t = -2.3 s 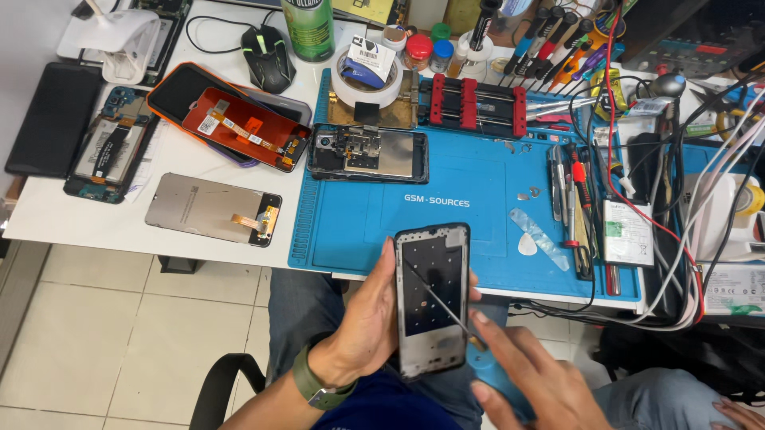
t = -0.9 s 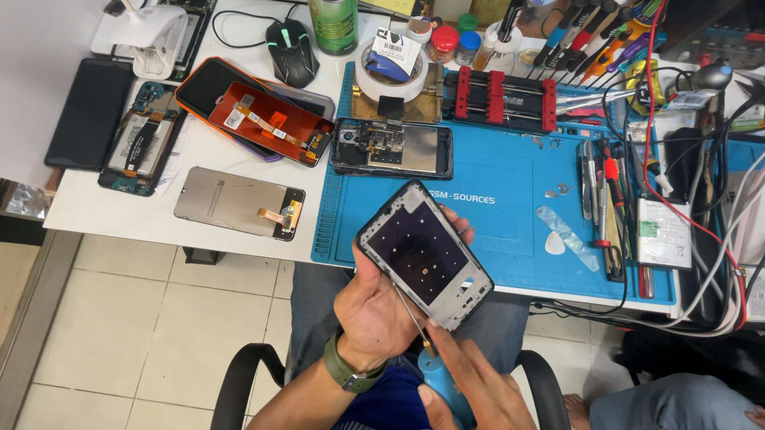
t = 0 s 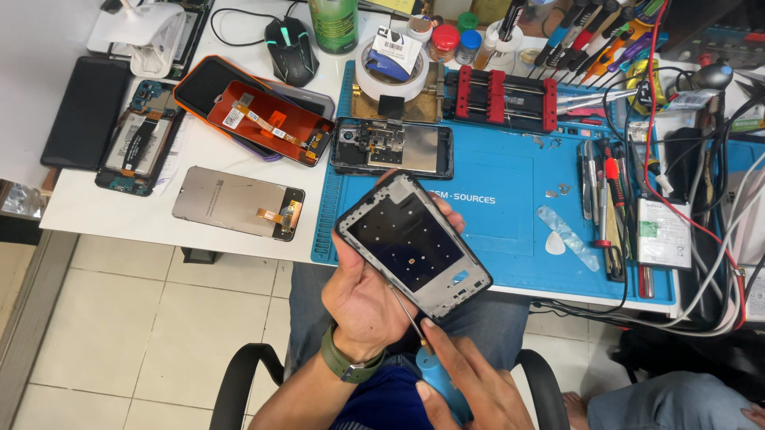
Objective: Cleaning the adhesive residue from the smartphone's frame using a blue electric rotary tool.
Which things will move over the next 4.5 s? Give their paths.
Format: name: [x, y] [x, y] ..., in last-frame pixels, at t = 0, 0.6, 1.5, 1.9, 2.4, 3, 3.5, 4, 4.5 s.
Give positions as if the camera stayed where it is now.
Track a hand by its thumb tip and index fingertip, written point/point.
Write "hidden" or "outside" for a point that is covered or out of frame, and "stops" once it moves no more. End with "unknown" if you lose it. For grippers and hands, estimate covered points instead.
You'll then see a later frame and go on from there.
smartphone frame: [414, 246] [406, 246] [364, 218] [363, 217] [384, 218] [363, 209] [343, 212] [339, 224] [336, 277]
blue electric rotary tool: [438, 377] [423, 371] [438, 377] [441, 381] [441, 374] [441, 375] [449, 375] [446, 376] [441, 367]
left hand: [341, 242]/[409, 189] [331, 243]/[398, 188] [281, 219]/[354, 164] [278, 217]/[355, 164] [310, 198]/[389, 167] [279, 214]/[355, 157] [260, 237]/[316, 166] [261, 265]/[300, 184] [277, 352]/[286, 244]
right hand: [425, 388]/[429, 323] [409, 380]/[414, 317] [425, 386]/[431, 330] [428, 388]/[434, 333] [428, 385]/[434, 333] [427, 382]/[434, 328] [437, 390]/[457, 328] [435, 388]/[450, 326] [428, 379]/[445, 312]

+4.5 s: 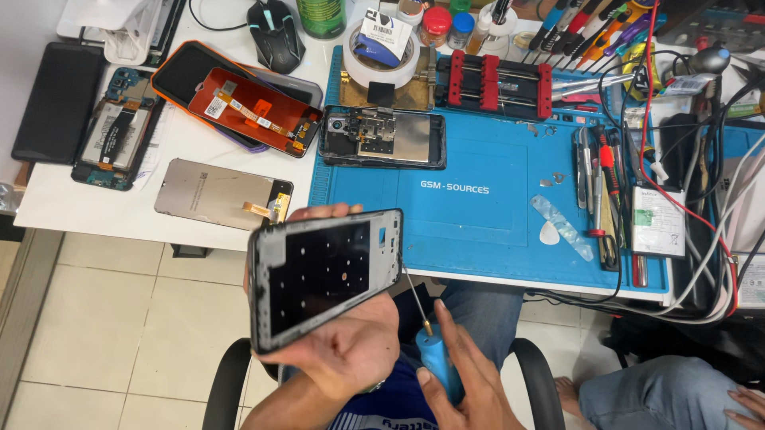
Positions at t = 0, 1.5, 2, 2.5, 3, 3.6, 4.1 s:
smartphone frame: [327, 275] [338, 308] [327, 278] [346, 231] [375, 249] [402, 267] [420, 285]
blue electric rotary tool: [436, 361] [429, 358] [450, 339] [500, 352] [502, 351] [508, 340] [506, 328]
left hand: [266, 355]/[274, 242] [318, 400]/[276, 306] [253, 348]/[282, 235] [263, 216]/[342, 174] [295, 222]/[384, 190] [331, 238]/[416, 211] [352, 260]/[427, 230]
right hand: [424, 373]/[440, 306] [413, 369]/[434, 302] [437, 356]/[451, 288] [487, 368]/[482, 297] [492, 369]/[487, 297] [495, 358]/[493, 286] [493, 346]/[493, 280]

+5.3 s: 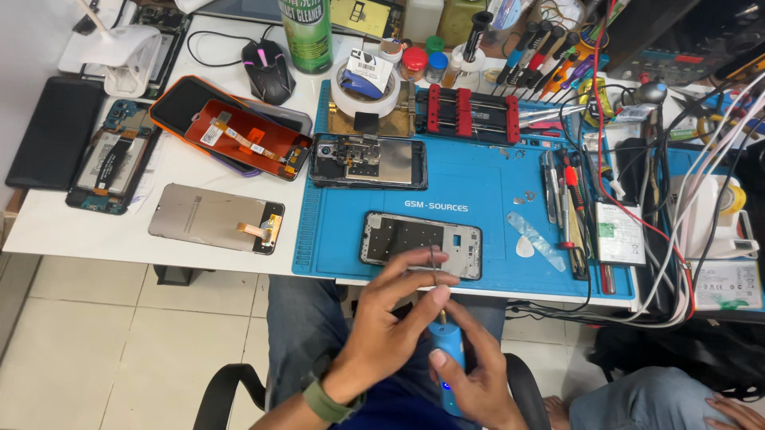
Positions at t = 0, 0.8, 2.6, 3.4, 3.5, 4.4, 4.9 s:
smartphone frame: [421, 245] [421, 245] [424, 240] [375, 250] [376, 247] [395, 257] [382, 265]
blue electric rotary tool: [448, 356] [539, 318] hidden hidden hidden hidden hidden
silver screwdriver with red cap: [564, 211] [564, 211] [564, 211] [564, 211] [564, 211] [518, 189] [539, 235]
left hand: [441, 296]/[453, 284] [420, 263]/[426, 254] [406, 279]/[360, 200] [315, 220]/[340, 188] [317, 218]/[342, 186] [343, 224]/[370, 195] [333, 229]/[364, 200]
right hand: [439, 357]/[447, 306] [532, 304]/[533, 258] unknown

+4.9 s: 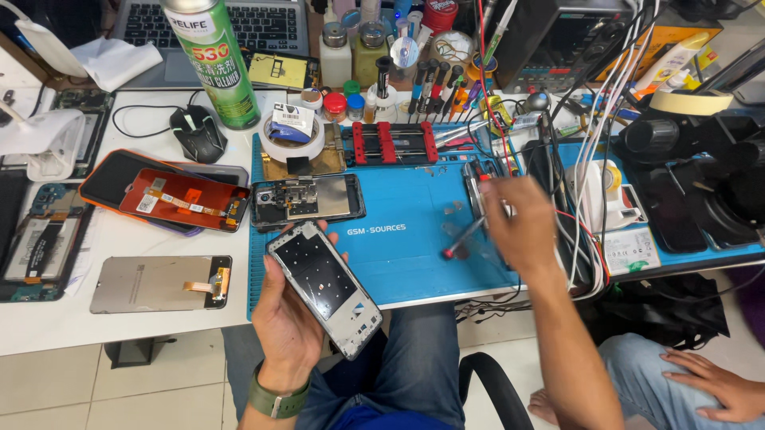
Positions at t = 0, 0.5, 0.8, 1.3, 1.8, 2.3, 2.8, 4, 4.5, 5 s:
smartphone frame: [324, 288] [330, 292] [325, 289] [325, 293] [315, 292] [311, 274] [300, 250] [281, 275] [284, 261] [322, 298]
black cleaning brush: hidden hidden [629, 105] [356, 23] [350, 30] [348, 24] [363, 323] [325, 330] [363, 330] [390, 301]
silver screwdriver with red cap: [467, 234] [487, 245] stops
left hand: [270, 263]/[299, 232] [276, 267]/[303, 236] [274, 262]/[304, 234] [275, 264]/[304, 236] [263, 260]/[304, 232] [250, 246]/[296, 210] [236, 235]/[276, 189] [210, 270]/[255, 218] [209, 243]/[254, 203] [260, 279]/[302, 242]
right hand: [488, 191]/[488, 197] [547, 132]/[571, 131] [660, 98]/[648, 106] [390, 49]/[350, 18] [370, 43]/[356, 38] [369, 43]/[358, 16] [382, 350]/[377, 333] [349, 361]/[340, 337] [381, 362]/[377, 340] [411, 328]/[407, 311]

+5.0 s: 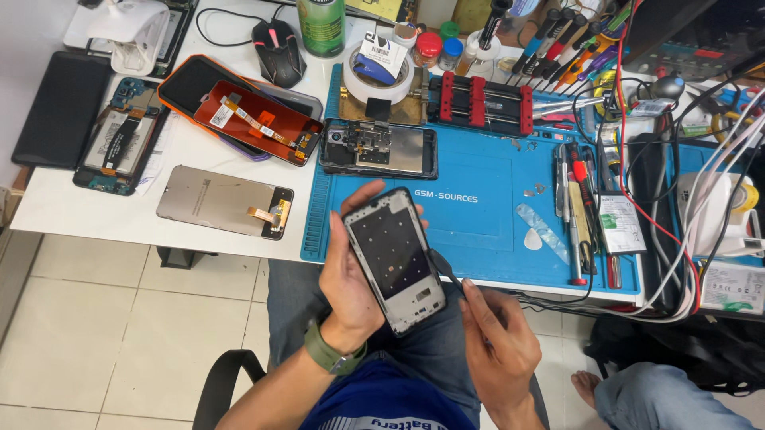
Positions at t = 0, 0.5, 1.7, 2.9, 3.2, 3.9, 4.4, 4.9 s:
smartphone frame: [393, 259] [411, 286] [407, 276] [420, 302] [421, 303] [399, 256] [396, 223] [386, 225]
black cleaning brush: [452, 276] [448, 241] hidden [478, 233] [484, 234] [472, 267] [440, 314] [435, 300]
left hand: [334, 224]/[382, 194] [362, 250]/[401, 222] [361, 217]/[416, 208] [382, 239]/[427, 227] [382, 239]/[430, 227] [348, 198]/[402, 188] [331, 184]/[386, 162] [318, 197]/[366, 162]
right hand: [468, 309]/[471, 291] [464, 274]/[465, 254] [512, 21]/outside [521, 233]/[502, 232] [530, 234]/[509, 235] [515, 276]/[493, 270] [463, 334]/[458, 320] [456, 320]/[455, 305]

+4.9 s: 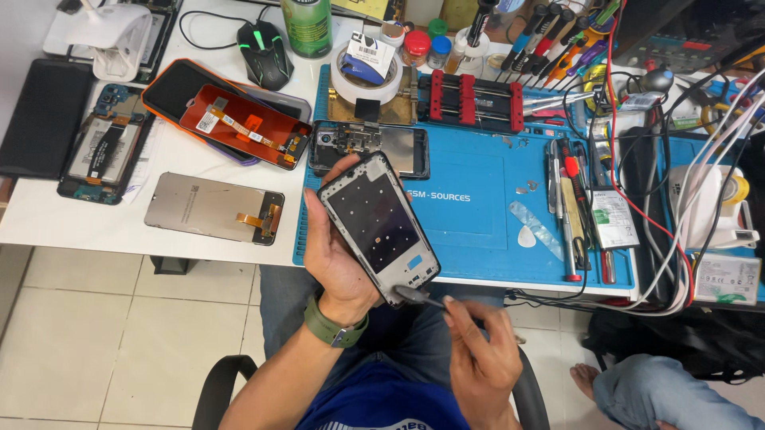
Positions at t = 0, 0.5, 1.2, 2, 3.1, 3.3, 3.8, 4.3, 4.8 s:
smartphone frame: [378, 229] [375, 224] [401, 259] [404, 264] [397, 257] [397, 258] [415, 251] [416, 255] [379, 224]
black cleaning brush: [430, 302] [432, 308] [406, 272] [411, 242] hidden hidden [442, 235] [411, 250] [410, 290]
left hand: [308, 203]/[356, 166] [306, 200]/[352, 163] [353, 233]/[393, 195] [346, 244]/[395, 193] [341, 211]/[394, 190] [344, 208]/[395, 188] [365, 223]/[402, 191] [369, 239]/[405, 194] [311, 206]/[355, 165]
right hand: [452, 321]/[451, 306] [455, 328]/[455, 312] [429, 301]/[431, 280] [430, 278]/[434, 261] [496, 9]/outside outside [473, 265]/[477, 250] [450, 274]/[450, 258] [443, 312]/[443, 297]

